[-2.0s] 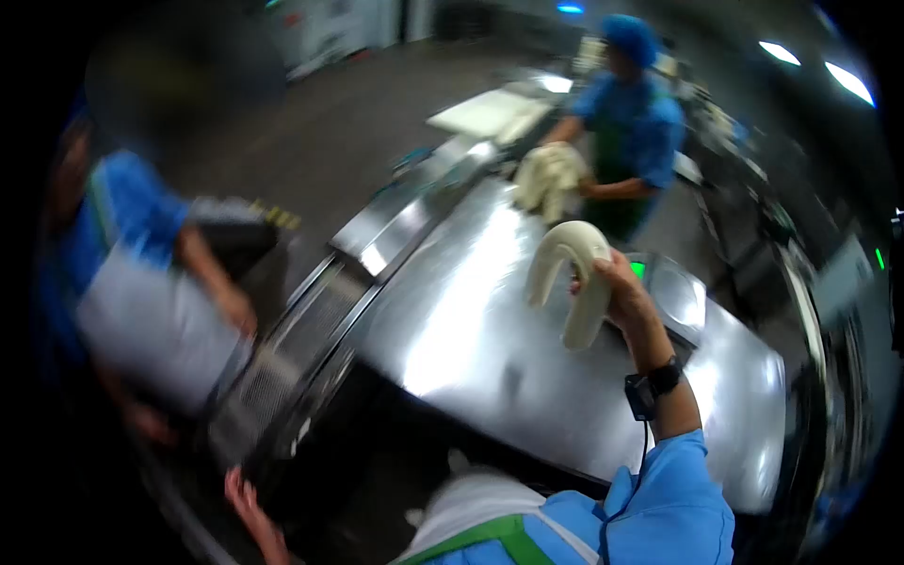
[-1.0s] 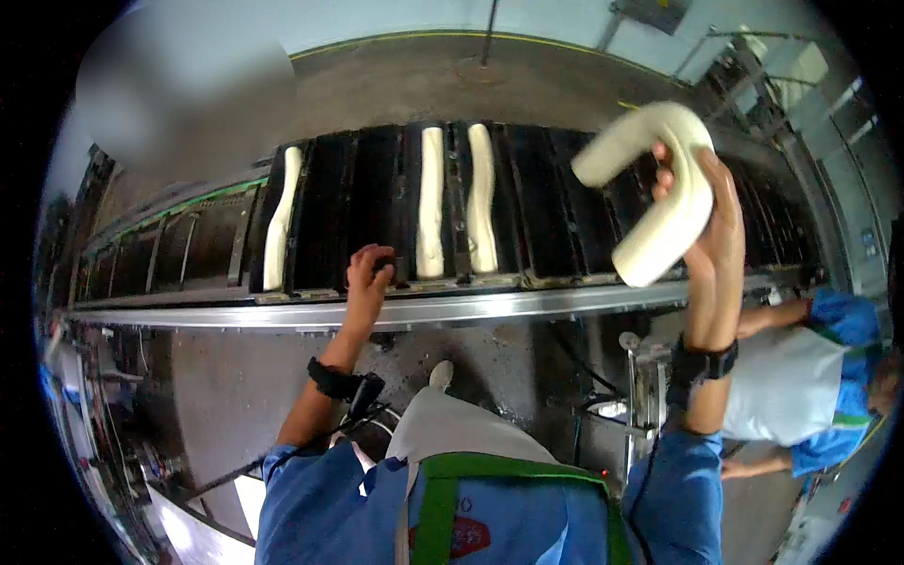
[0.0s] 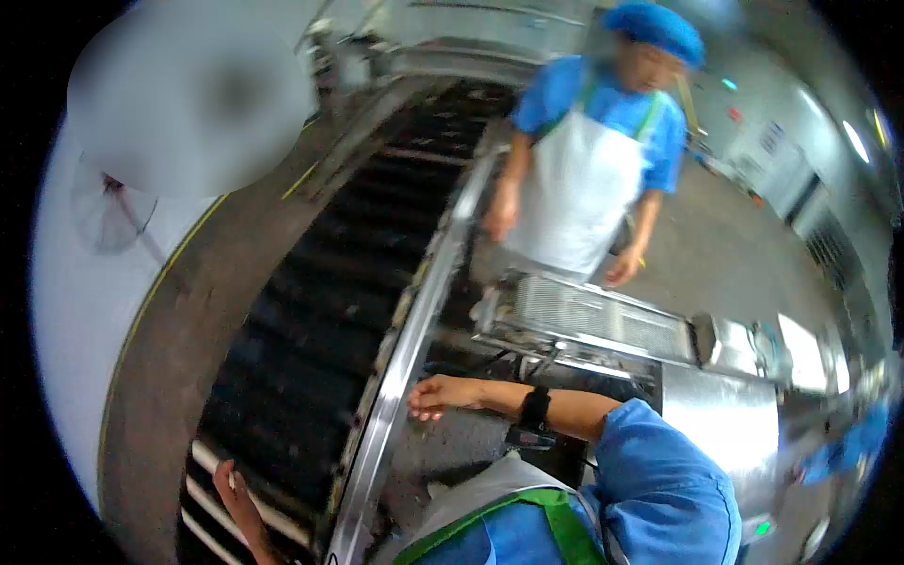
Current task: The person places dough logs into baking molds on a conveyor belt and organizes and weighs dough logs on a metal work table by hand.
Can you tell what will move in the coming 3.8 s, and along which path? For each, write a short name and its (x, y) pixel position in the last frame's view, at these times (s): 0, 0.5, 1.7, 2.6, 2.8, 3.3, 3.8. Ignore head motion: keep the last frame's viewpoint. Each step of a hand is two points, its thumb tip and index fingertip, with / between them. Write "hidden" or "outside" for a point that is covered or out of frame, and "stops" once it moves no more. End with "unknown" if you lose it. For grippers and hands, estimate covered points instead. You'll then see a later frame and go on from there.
left hand: (236, 475)/(231, 464) (403, 314)/(402, 306) (542, 297)/(539, 295) (585, 304)/(579, 300) (597, 305)/(591, 301) (561, 298)/(560, 293) (542, 296)/(540, 293)
right hand: (416, 404)/(412, 410) (665, 389)/(658, 390) (688, 448)/(707, 443) (696, 443)/(714, 433) (695, 451)/(714, 441) (692, 444)/(712, 431) unknown

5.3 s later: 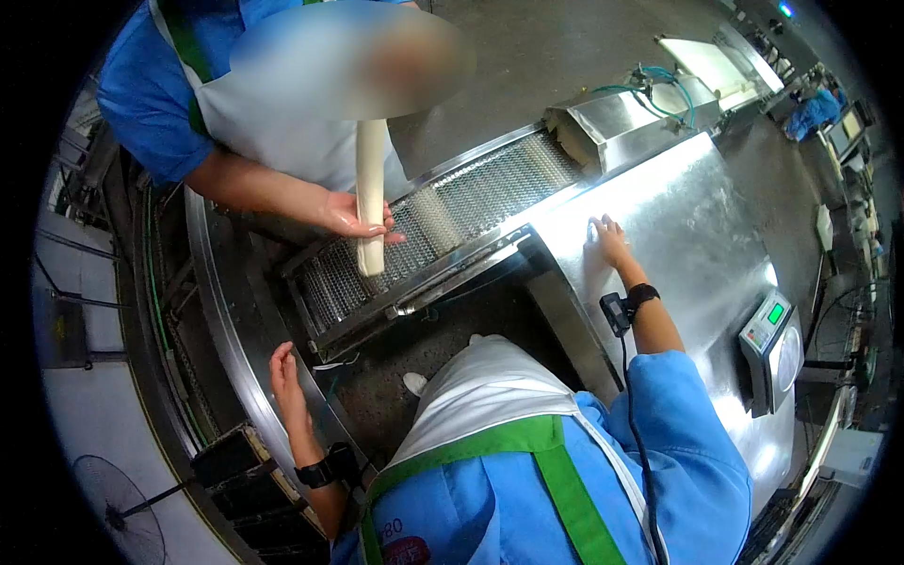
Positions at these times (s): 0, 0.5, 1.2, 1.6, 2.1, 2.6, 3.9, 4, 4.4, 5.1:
long dough log: hidden (536, 175) (536, 175) (536, 175) (500, 175) (470, 188) (347, 271) (329, 281) (159, 404) (184, 419)
left hand: (289, 355)/(290, 346) (283, 377)/(284, 365) (292, 388)/(292, 375) (289, 401)/(289, 390) (283, 390)/(282, 380) (276, 390)/(276, 380) (286, 447)/(284, 437) (296, 452)/(292, 442) (305, 491)/(300, 481) (267, 523)/(260, 514)
right hand: (589, 246)/(591, 221) (590, 244)/(587, 221) (558, 231)/(561, 217) (548, 187)/(558, 183) (546, 149)/(549, 165) (519, 164)/(531, 164) (423, 244)/(412, 227) (399, 242)/(388, 225) (173, 356)/(171, 339) (183, 395)/(175, 379)

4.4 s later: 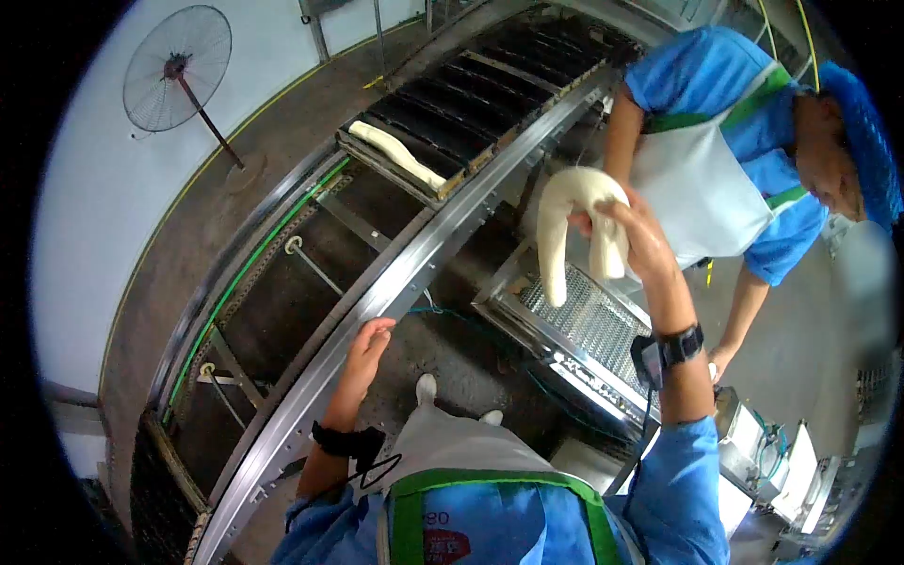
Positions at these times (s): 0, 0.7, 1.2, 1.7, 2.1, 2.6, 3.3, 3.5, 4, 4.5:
long dough log: (573, 188) (377, 161) (348, 189) (348, 202) stops
long dough log: hidden hidden hidden (704, 394) (695, 395) (710, 347) (370, 158) (370, 158) (358, 155) (365, 158)
black multi-slot baking mold: (441, 119) (441, 119) (382, 187) (365, 167) (364, 170) (378, 182) (390, 183) stops
left hand: (386, 333)/(393, 324) (309, 286)/(312, 273) (335, 249)/(312, 254) (326, 237)/(317, 245) (306, 254)/(297, 259) (326, 242)/(306, 245) (328, 248)/(301, 254) stops
right hand: (604, 204)/(587, 187) (411, 161)/(424, 148) (391, 246)/(391, 230) (613, 365)/(621, 355) (670, 388)/(673, 370) (731, 346)/(741, 332) (439, 192)/(437, 173) (445, 192)/(441, 183) (411, 195)/(393, 180) (410, 190)/(399, 180)

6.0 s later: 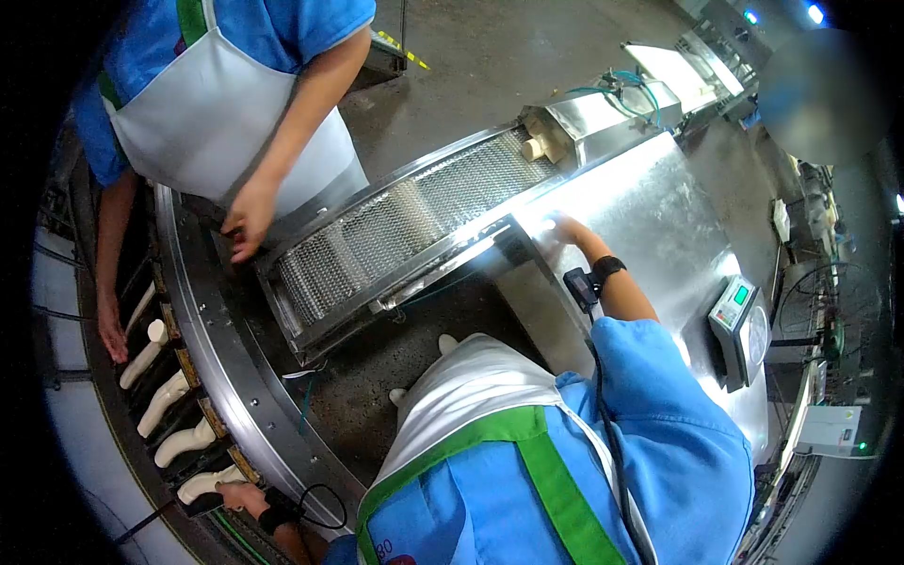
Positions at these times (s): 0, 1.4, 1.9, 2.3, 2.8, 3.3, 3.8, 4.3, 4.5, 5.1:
long dough log: (534, 148) hidden hidden hidden (402, 124) (199, 92) hidden hidden (114, 272) (133, 294)
black multi-slot baking mold: (164, 403) (162, 412) (168, 480) (180, 493) (195, 508) (186, 541) stops
left hand: (214, 484)/(232, 491) (218, 494)/(213, 508) (229, 516)/(221, 532) unknown
right hand: (539, 235)/(538, 226) (323, 183)/(310, 169) (171, 202)/(164, 190) unknown

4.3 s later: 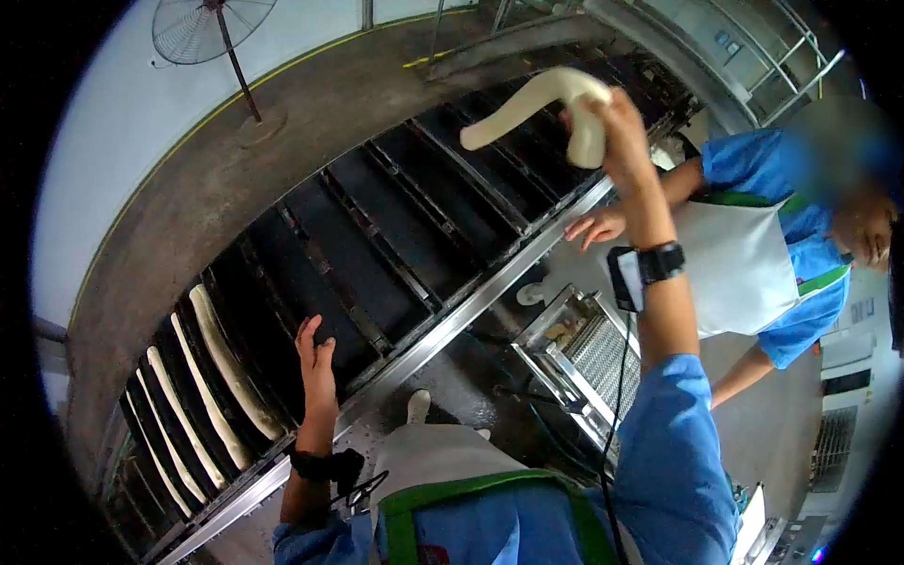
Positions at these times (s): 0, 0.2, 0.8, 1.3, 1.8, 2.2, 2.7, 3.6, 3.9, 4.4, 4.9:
long dough log: (554, 88) (468, 174) (439, 192) (424, 201) stops
long dough log: hidden hidden hidden hidden (668, 460) (659, 450) (650, 435) (474, 189) stops
black multi-slot baking mold: (544, 134) (544, 134) (544, 134) (518, 180) (533, 189) (521, 184) (526, 187) (492, 168) (508, 161) stops
left hand: (328, 341)/(320, 319) (379, 317)/(373, 290) (454, 306)/(449, 281) (454, 240)/(423, 241) (469, 258)/(457, 234) (443, 244)/(445, 214) (451, 226)/(429, 232) (436, 232)/(402, 227) (435, 226)/(417, 224) (426, 218)/(402, 219) (421, 212)/(405, 218)
right hand: (587, 100)/(587, 98) (513, 204)/(522, 182) (462, 234)/(462, 209) (537, 291)/(536, 267) (613, 440)/(616, 436) (659, 476)/(669, 466) (665, 463)/(675, 453) (521, 168)/(531, 160) (573, 257)/(572, 250) (631, 411)/(626, 411) (634, 472)/(646, 467)

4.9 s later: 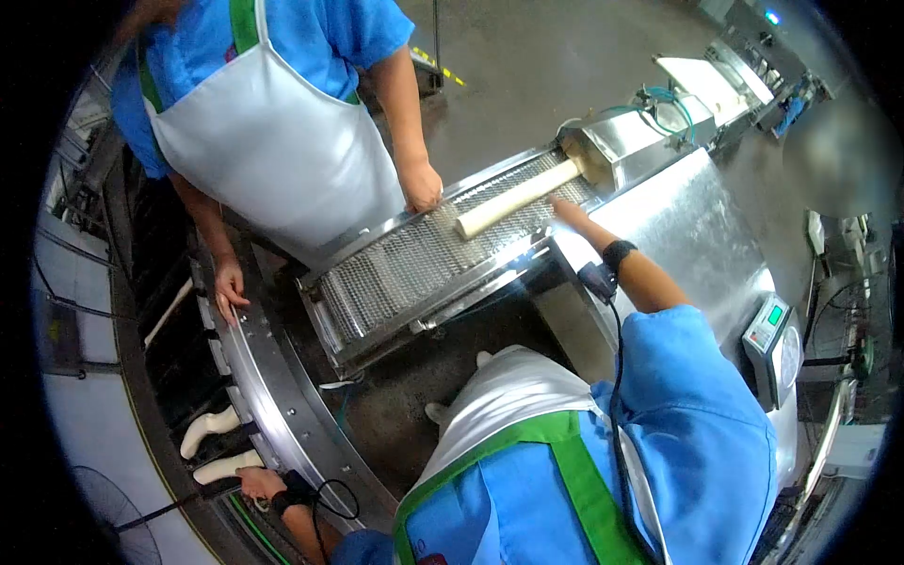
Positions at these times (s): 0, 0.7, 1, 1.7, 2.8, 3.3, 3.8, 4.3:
long dough log: (518, 198) (460, 231) (333, 279) (178, 405) (207, 370) (218, 402) stops
black multi-slot baking mold: (191, 384) (206, 393) (204, 409) (195, 395) (197, 410) (201, 417) (229, 384) (237, 429)
left hand: (238, 468)/(247, 478) (249, 469)/(258, 479) (251, 478)/(258, 488) (247, 474)/(250, 488) (257, 460)/(261, 472) (255, 467)/(262, 477) (288, 470)/(287, 474) (295, 515)/(292, 520)
right hand: (547, 222)/(546, 200) (525, 200)/(513, 186) (368, 235)/(368, 225) (173, 368)/(176, 354) (254, 332)/(244, 326) (239, 338)/(237, 336) (472, 205)/(467, 198) (540, 163)/(532, 143)

